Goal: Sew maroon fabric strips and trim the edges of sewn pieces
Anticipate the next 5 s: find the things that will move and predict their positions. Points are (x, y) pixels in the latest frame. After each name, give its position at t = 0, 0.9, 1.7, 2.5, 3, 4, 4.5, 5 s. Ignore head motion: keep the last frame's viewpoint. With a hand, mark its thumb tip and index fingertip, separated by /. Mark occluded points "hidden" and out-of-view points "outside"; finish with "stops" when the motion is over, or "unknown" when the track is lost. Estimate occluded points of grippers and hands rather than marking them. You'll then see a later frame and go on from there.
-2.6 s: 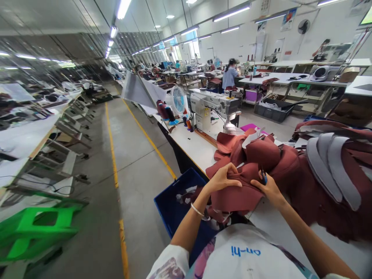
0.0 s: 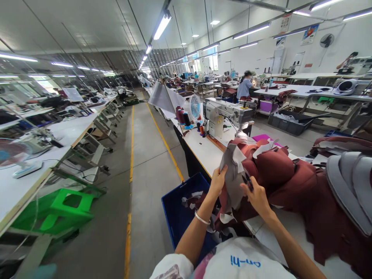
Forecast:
blue-handled thread snips: (248, 182) (322, 146) hidden (265, 196) (266, 195) (280, 176) (262, 181) (255, 179)
sewn maroon fabric piece with grey backing: (234, 178) (282, 164) (274, 162) (274, 162) (274, 162) hidden hidden hidden
sewn maroon fabric piece with grey backing: hidden (266, 205) (259, 204) (252, 205) (254, 205) (255, 187) (239, 183) (242, 184)
left hand: (228, 165)/(229, 167) (262, 204)/(263, 198) (255, 203)/(259, 194) (252, 195)/(256, 185) (253, 194)/(257, 186) (258, 206)/(249, 175) (232, 171)/(226, 181) (237, 176)/(231, 183)
right hand: (240, 186)/(245, 186) (315, 144)/(318, 149) (277, 184)/(286, 193) (263, 199)/(268, 200) (264, 199)/(267, 200) (262, 177)/(274, 180) (254, 180)/(259, 181) (254, 183)/(259, 181)

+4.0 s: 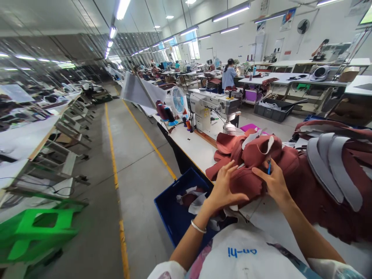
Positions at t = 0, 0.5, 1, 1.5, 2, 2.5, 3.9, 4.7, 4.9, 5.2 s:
blue-handled thread snips: (269, 167) (253, 173) (245, 171) (246, 191) (252, 153) (301, 143) hidden (237, 179) (236, 180) (259, 164)
sewn maroon fabric piece with grey backing: (247, 182) (229, 181) (232, 180) (222, 169) (219, 159) (265, 157) (262, 158) stops
sewn maroon fabric piece with grey backing: hidden hidden hidden hidden hidden (244, 194) (244, 197) (221, 193) (221, 196) (226, 188)
left hand: (250, 198)/(240, 169) (222, 167)/(218, 177) (228, 171)/(222, 179) (219, 163)/(222, 167) (217, 179)/(204, 153) (245, 190)/(246, 186) (244, 195)/(249, 192) (221, 179)/(222, 182) stops
right hand: (253, 169)/(264, 170) (245, 173)/(250, 173) (245, 176)/(250, 173) (234, 198)/(241, 184) (232, 152)/(247, 154) (292, 145)/(295, 151) (249, 178)/(262, 187) (234, 186)/(241, 181) (234, 186)/(242, 182) (246, 173)/(253, 169)

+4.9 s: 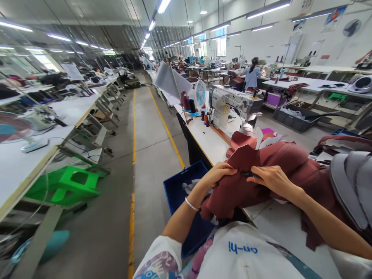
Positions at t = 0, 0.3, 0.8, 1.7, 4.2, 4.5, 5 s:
blue-handled thread snips: (250, 174) (277, 164) (266, 167) (237, 151) hidden hidden (271, 188)
sewn maroon fabric piece with grey backing: (234, 186) (240, 180) (235, 173) (215, 173) (285, 154) stops
sewn maroon fabric piece with grey backing: hidden hidden hidden hidden (257, 184) (256, 186) (240, 195)
left hand: (239, 172)/(237, 174) (238, 172)/(237, 174) (226, 161)/(228, 161) (208, 156)/(209, 157) (245, 181)/(252, 171) (246, 180)/(252, 172) (245, 186)/(243, 180)
right hand: (248, 180)/(255, 178) (262, 169)/(269, 168) (250, 165)/(262, 170) (226, 158)/(232, 150) (312, 155)/(311, 165) (268, 172)/(275, 184) (264, 187)/(267, 189)

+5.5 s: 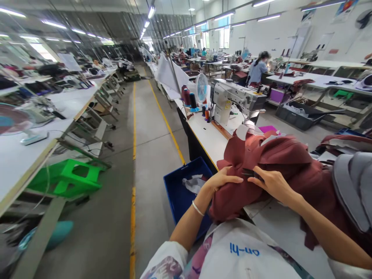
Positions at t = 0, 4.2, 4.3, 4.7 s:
sewn maroon fabric piece with grey backing: (234, 190) (294, 127) (294, 135) (293, 160)
left hand: (244, 181)/(246, 174) (264, 190)/(262, 175) (265, 193)/(264, 188) (259, 187)/(260, 186)
right hand: (249, 180)/(255, 178) (325, 107)/(336, 117) unknown

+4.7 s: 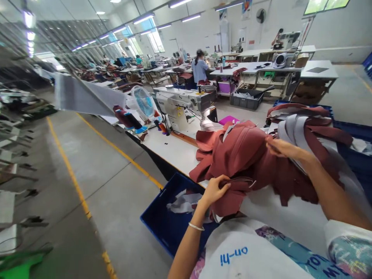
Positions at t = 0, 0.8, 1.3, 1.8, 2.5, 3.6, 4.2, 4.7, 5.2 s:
blue-handled thread snips: hidden hidden (237, 183) (232, 190) (225, 187) (210, 174) (207, 177) (209, 172) (193, 188)
sewn maroon fabric piece with grey backing: (247, 146) (238, 150) stops
sewn maroon fabric piece with grey backing: (230, 198) (230, 201) (231, 203) (219, 207) (221, 207) (203, 196) (195, 191) (197, 192) (160, 183)
left hand: (230, 184)/(231, 182) (231, 188)/(228, 185) (233, 190)/(227, 186) (220, 198)/(212, 187) (211, 194)/(207, 188) (209, 195)/(202, 184) (181, 182)/(186, 180) (182, 181)/(187, 180) (136, 207)/(145, 180)
right hand: (268, 141)/(270, 152) (253, 172)/(263, 176) (232, 178)/(241, 185) (229, 196)/(235, 196) (227, 194)/(230, 184) (196, 181)/(210, 179) (205, 186)/(210, 176) (206, 181)/(211, 176) (182, 191)/(189, 187)

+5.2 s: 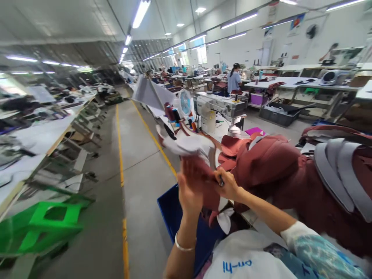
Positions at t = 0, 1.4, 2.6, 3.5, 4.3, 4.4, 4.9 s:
blue-handled thread snips: (220, 180) hidden (236, 191) (227, 170) (229, 173) stops
sewn maroon fabric piece with grey backing: hidden (239, 204) (221, 195) (218, 195) (220, 199) stops
left hand: (184, 176)/(187, 160) (231, 186)/(235, 191) unknown
right hand: (211, 179)/(216, 179) (240, 188)/(243, 200) (224, 191)/(232, 187) (226, 173)/(232, 171) (229, 177)/(234, 175) stops

